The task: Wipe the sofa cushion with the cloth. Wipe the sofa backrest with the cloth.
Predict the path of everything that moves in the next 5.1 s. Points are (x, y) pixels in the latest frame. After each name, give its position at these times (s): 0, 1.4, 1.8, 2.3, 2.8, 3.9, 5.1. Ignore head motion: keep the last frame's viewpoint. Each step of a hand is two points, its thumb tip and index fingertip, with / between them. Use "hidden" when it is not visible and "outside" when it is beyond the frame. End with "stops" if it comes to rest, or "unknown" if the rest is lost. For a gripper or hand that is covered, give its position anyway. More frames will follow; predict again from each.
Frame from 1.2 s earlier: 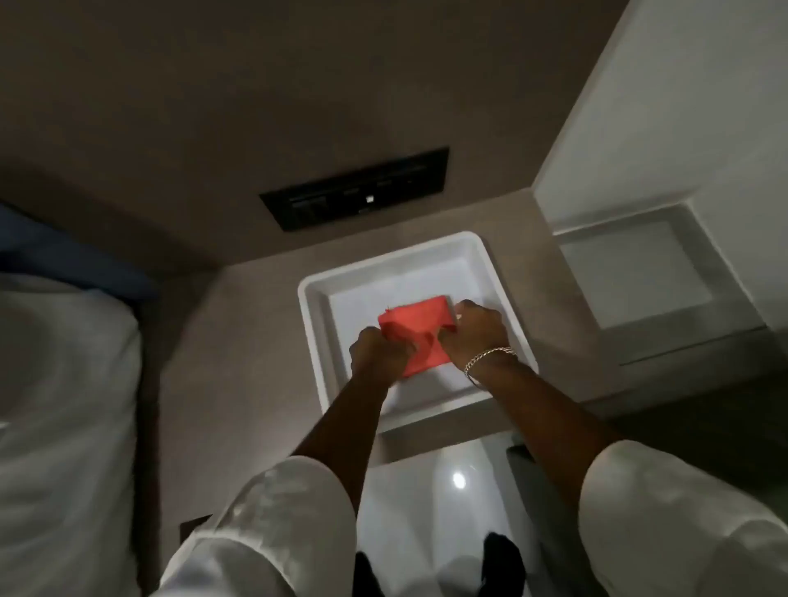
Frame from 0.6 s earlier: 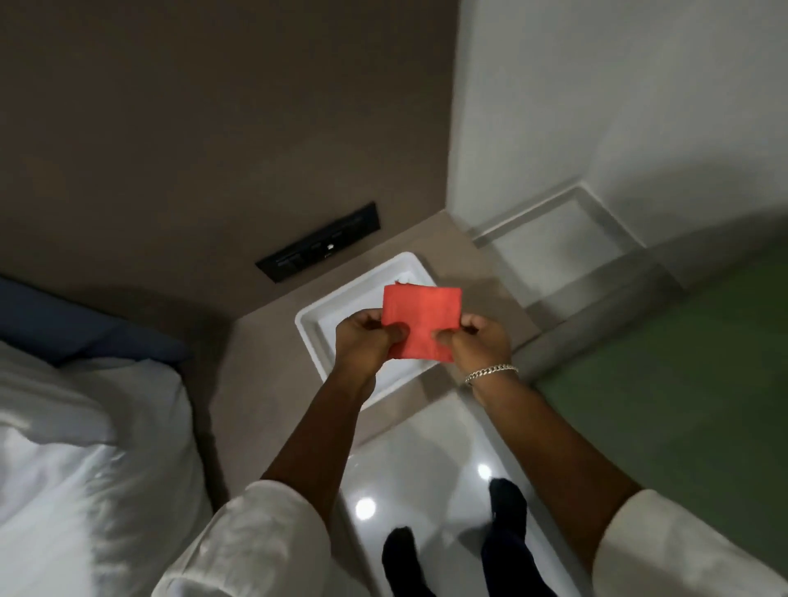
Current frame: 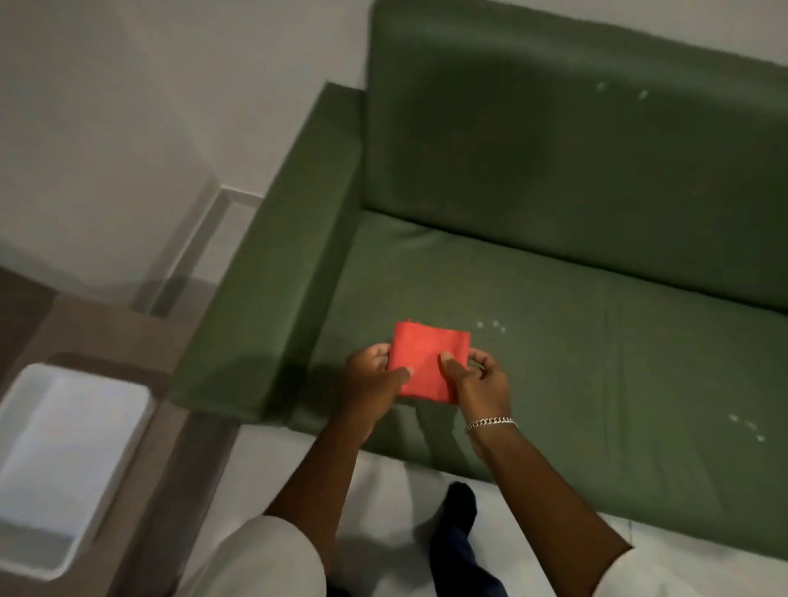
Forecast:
red cloth: (430, 361) (503, 316) (610, 365) (784, 425) (745, 404) outside outside
left hand: (410, 371)/(407, 354) (430, 333)/(421, 301) (530, 356)/(514, 324) (691, 412)/(682, 375) (681, 404)/(676, 369) outside (699, 92)/(700, 35)
right hand: (442, 359)/(456, 355) (484, 323)/(490, 306) (597, 372)/(593, 353) (766, 422)/(767, 406) (725, 408)/(731, 387) outside (771, 138)/outside

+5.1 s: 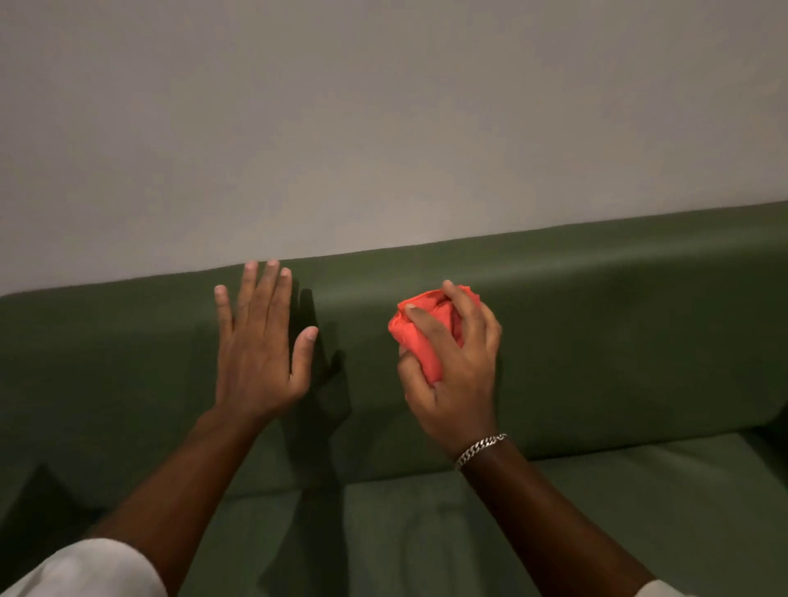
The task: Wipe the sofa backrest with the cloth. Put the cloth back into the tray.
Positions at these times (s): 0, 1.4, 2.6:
red cloth: (433, 326) (204, 354) hidden
left hand: (309, 326)/(282, 272) (140, 362)/(139, 330) unknown
right hand: (410, 349)/(409, 307) (183, 370)/(187, 338) unknown

